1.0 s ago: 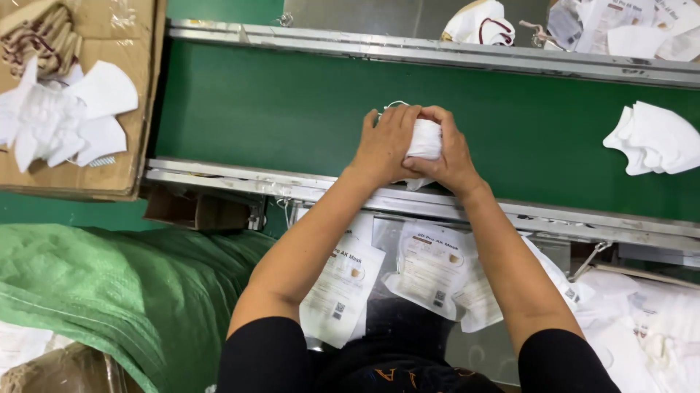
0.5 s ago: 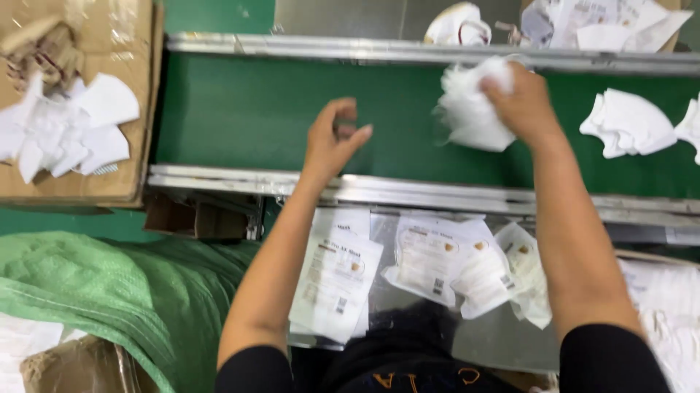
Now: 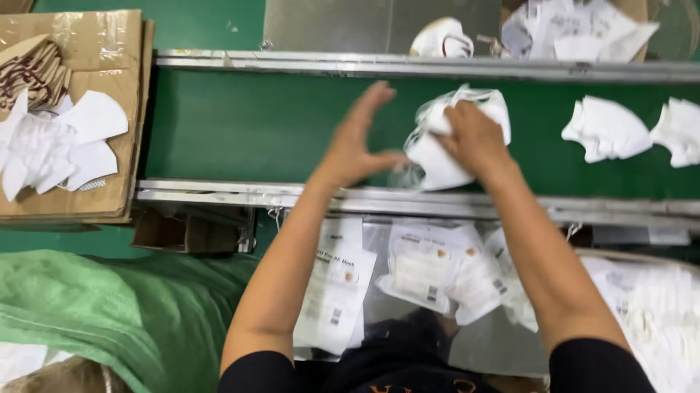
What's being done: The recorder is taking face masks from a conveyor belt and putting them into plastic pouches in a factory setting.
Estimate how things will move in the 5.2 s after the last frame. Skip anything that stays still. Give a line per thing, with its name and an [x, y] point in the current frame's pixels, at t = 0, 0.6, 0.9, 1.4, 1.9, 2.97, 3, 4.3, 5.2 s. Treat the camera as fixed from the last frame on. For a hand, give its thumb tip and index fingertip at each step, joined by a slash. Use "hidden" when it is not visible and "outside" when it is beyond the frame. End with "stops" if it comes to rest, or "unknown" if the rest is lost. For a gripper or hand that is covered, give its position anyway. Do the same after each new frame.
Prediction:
stack of white face masks: [454, 140] [409, 157] [421, 166] [388, 219] [400, 222] [429, 223] [425, 245] [408, 249] hidden
printed plastic mask pouch: [334, 297] [334, 297] [328, 288] [360, 296] [394, 275] [378, 260] [368, 264] [386, 278] [385, 274]
left hand: [405, 153]/[381, 82] [399, 169]/[401, 120] [335, 225]/[329, 215] [368, 255]/[370, 241] [370, 253]/[375, 250] [385, 246]/[384, 235] [382, 243]/[384, 232] [404, 270]/[384, 232] [406, 250]/[399, 251]
right hand: [432, 128]/[447, 115] [401, 169]/[408, 136] [434, 164]/[432, 141] [381, 242]/[384, 204] [397, 235]/[397, 206] [432, 233]/[438, 206] [434, 245]/[437, 218] [428, 274]/[412, 250] [401, 263]/[407, 249]

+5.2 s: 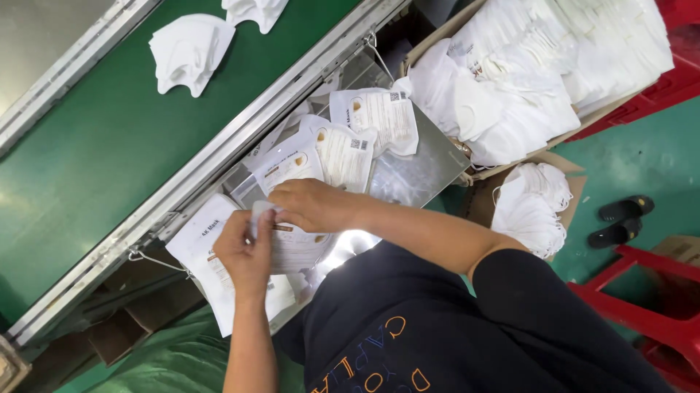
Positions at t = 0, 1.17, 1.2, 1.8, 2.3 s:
printed plastic mask pouch: [295, 235] [304, 186] stops
small bunch of white face masks: hidden [582, 67] [585, 65] [300, 163] [278, 162]
left hand: [266, 212]/[263, 217] [243, 169]/[225, 163] [242, 168]/[225, 163] [284, 162]/[278, 147] [265, 171]/[274, 157]
right hand: [277, 224]/[274, 207] [586, 79]/[587, 69] [594, 77]/[593, 69] [318, 194]/[308, 154] [298, 153]/[288, 147]

